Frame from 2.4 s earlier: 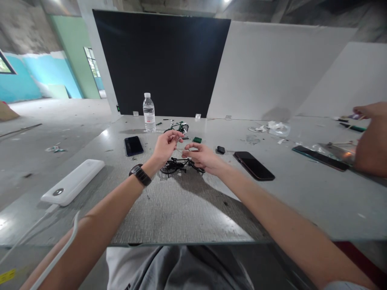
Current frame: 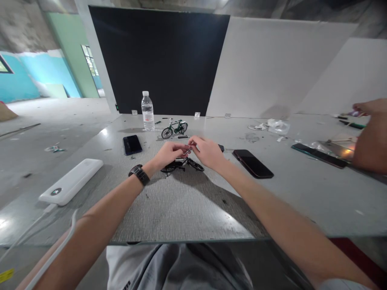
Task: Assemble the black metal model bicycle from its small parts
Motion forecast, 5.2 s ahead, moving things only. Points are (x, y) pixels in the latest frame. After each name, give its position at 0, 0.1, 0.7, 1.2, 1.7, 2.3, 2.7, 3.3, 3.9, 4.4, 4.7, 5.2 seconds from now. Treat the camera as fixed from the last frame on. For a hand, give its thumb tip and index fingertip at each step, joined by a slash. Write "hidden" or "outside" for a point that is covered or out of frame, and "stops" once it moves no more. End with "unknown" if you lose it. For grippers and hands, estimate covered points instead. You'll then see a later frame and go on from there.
black model bicycle: (180, 165) (180, 165) (180, 165) (180, 165) (178, 164) (192, 153) (199, 148) stops
small silver handlebar part: (187, 149) (188, 149) (186, 147) (175, 141) (159, 132) (158, 132) (155, 132) (153, 134) (153, 134) (155, 135) (160, 137) (165, 140)
left hand: (185, 151)/(193, 149) (186, 148)/(192, 150) (187, 154)/(188, 150) (175, 143)/(178, 146) (160, 132)/(162, 135) (159, 133)/(162, 135) (156, 132)/(159, 134) (154, 133)/(156, 134) (153, 133)/(155, 134) (155, 134)/(157, 136) (162, 139)/(163, 143) (166, 142)/(168, 145)
right hand: (193, 145)/(189, 146) (192, 145)/(188, 146) (189, 146)/(185, 147) (212, 137)/(212, 140) (181, 162)/(183, 156) (194, 157)/(199, 156) (201, 152)/(209, 154) (194, 137)/(197, 141) (171, 129)/(169, 131) (176, 130)/(171, 130) (174, 129)/(171, 127) (202, 149)/(202, 150)

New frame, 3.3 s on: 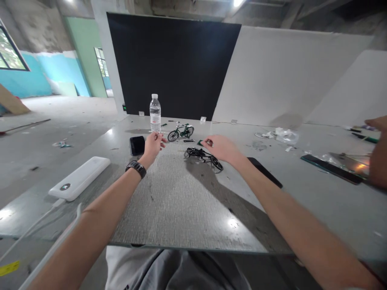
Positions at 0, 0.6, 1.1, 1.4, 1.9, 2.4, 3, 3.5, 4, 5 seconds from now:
black model bicycle: (203, 157) (203, 157) (203, 157) (203, 157) (204, 156) (205, 158) (194, 163) (195, 167) (195, 167) (196, 175)
small silver handlebar part: (160, 136) (161, 136) (161, 137) (167, 139) (172, 143) (172, 143) (171, 139) (194, 147) (197, 144) (214, 142)
left hand: (161, 135)/(163, 136) (160, 135)/(162, 136) (162, 136)/(164, 138) (169, 141)/(169, 145) (173, 145)/(174, 148) (174, 145)/(176, 147) (172, 139)/(173, 144) (193, 148)/(191, 146) (196, 146)/(191, 145) (197, 175)/(194, 163)
right hand: (201, 142)/(204, 146) (178, 132)/(175, 134) (183, 133)/(177, 133) (181, 132)/(178, 130) (208, 154)/(208, 155) (204, 167)/(202, 154) (194, 173)/(192, 159) (192, 151)/(191, 152) (200, 139)/(195, 145) (213, 141)/(211, 143)

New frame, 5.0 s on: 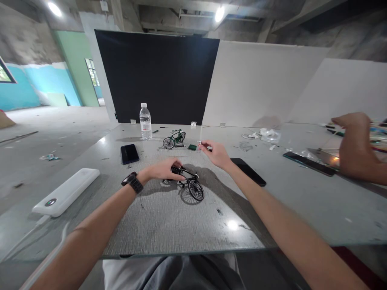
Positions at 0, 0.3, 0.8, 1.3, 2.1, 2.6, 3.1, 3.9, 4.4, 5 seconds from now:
black model bicycle: (184, 179) (183, 171) (182, 166) (182, 164) (180, 164) (178, 162) (180, 163) (180, 165) (177, 164) (173, 160)
small silver handlebar part: (201, 146) (197, 148) (191, 152) (193, 154) (189, 156) (186, 154) stops
left hand: (185, 179)/(184, 168) (184, 174)/(183, 155) (183, 170)/(181, 152) (182, 168)/(179, 152) (179, 160)/(187, 152) (177, 157)/(184, 152) (179, 159)/(186, 153) (180, 160)/(187, 154) (178, 156)/(183, 150) (170, 155)/(178, 149)
right hand: (200, 145)/(198, 147) (196, 147)/(195, 150) (190, 150)/(189, 152) (193, 151)/(191, 155) (184, 164)/(184, 159) (188, 158)/(187, 155) (187, 151)/(185, 156) (185, 153)/(181, 152) (189, 155)/(186, 156) (189, 157)/(185, 158)

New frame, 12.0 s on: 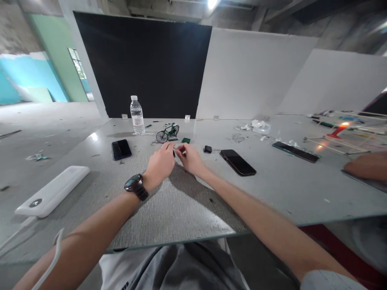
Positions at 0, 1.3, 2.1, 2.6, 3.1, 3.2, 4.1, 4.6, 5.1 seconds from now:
black model bicycle: (174, 152) (165, 153) (166, 154) (167, 154) (166, 155) (166, 156) (162, 157) (156, 153) (157, 153)
small silver handlebar part: (176, 151) (187, 151) (187, 142) (179, 143) (176, 151) (174, 151) (168, 151) hidden hidden
left hand: (171, 153)/(176, 146) (165, 144)/(170, 141) (167, 145)/(173, 143) (168, 146)/(173, 143) (168, 147)/(174, 150) (171, 149)/(172, 153) (165, 148)/(161, 155) (156, 146)/(152, 154) (162, 144)/(160, 147)
right hand: (175, 149)/(179, 153) (183, 153)/(182, 147) (188, 144)/(184, 142) (182, 144)/(177, 141) (176, 152)/(176, 156) (173, 152)/(175, 157) (173, 164)/(169, 163) stops

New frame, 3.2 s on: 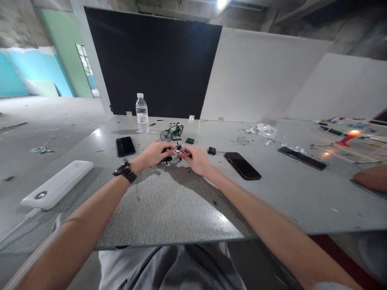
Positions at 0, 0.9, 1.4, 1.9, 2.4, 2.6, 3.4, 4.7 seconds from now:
black model bicycle: (170, 155) (166, 156) (160, 152) (161, 152) (165, 151) (164, 152) (167, 150) (173, 156)
left hand: (176, 149)/(176, 153) (169, 147)/(165, 154) (160, 145)/(156, 153) (167, 144)/(164, 146) (168, 145)/(165, 147) (168, 145)/(165, 148) (169, 146)/(165, 150) (175, 154)/(170, 159)
right hand: (178, 152)/(180, 157) (177, 164)/(172, 163) (176, 163)/(173, 166) (178, 163)/(174, 164) (180, 162)/(178, 163) (182, 159)/(179, 162) (184, 162)/(179, 163) (179, 165)/(175, 164)

